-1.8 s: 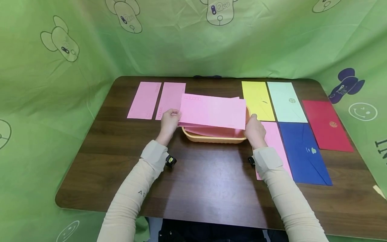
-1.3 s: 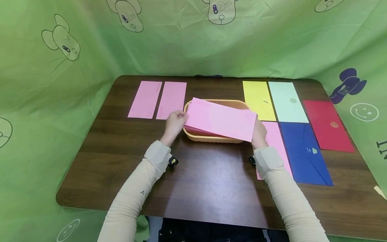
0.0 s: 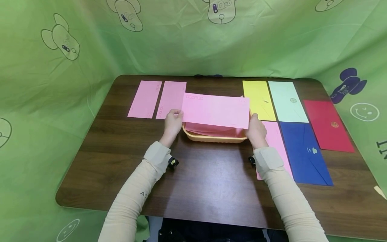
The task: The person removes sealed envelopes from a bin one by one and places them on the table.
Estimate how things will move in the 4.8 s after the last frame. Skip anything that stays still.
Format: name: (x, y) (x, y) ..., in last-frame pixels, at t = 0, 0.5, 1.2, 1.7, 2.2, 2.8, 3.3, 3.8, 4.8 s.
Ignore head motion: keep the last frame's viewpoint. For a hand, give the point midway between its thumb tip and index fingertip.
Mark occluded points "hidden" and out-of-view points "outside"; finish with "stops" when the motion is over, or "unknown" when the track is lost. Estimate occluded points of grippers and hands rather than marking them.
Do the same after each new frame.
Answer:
pink envelope: (216, 111) (217, 118) (208, 111) (186, 108) (163, 117) (159, 139) (169, 149) (165, 148) (162, 147)
left hand: (185, 112) (186, 113) (178, 111) (156, 112) (132, 115) (139, 116) (156, 125) (158, 124) (159, 119)

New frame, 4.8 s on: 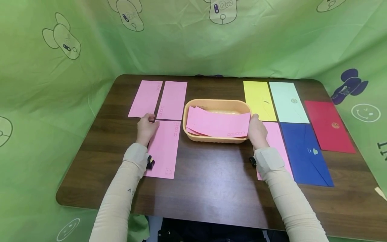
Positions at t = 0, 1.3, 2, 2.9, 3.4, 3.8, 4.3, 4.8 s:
pink envelope: (219, 124) (220, 124) (219, 124) (222, 123) (223, 122) (218, 124) (212, 127) (202, 127)
left hand: (159, 119) (197, 123) (199, 129) (200, 130) (196, 119) (189, 115) (183, 113) (173, 116)

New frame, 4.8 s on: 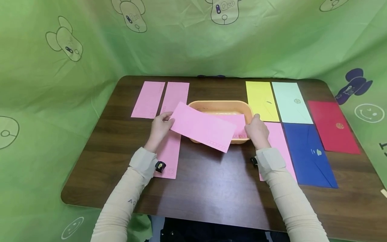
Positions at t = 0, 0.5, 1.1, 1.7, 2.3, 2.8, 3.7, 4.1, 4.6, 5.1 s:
pink envelope: (203, 127) (199, 130) (164, 135) (130, 145) (134, 147) (136, 149) (138, 146) (133, 144) stops
pink envelope: (236, 124) (236, 124) (236, 124) (236, 124) (236, 124) (236, 124) (236, 124) (236, 124) (236, 124) (218, 125)
left hand: (175, 116) (173, 119) (145, 109) (131, 112) (139, 118) (137, 123) (144, 124) (165, 111) (196, 123) (197, 125)

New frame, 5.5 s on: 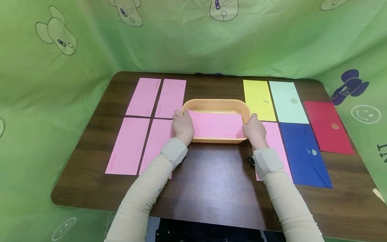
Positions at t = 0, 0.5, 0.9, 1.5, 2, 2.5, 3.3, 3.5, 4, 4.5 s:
left hand: (187, 116) (189, 113) (190, 119) (196, 122) (199, 124) (206, 127) (200, 111) (201, 110) (198, 112) (199, 108)

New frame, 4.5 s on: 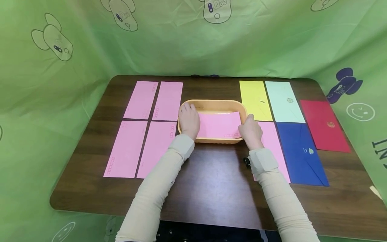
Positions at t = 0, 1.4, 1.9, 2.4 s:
pink envelope: (213, 125) (179, 90) (130, 96) (110, 110)
left hand: (195, 110) (157, 106) (114, 115) (93, 130)

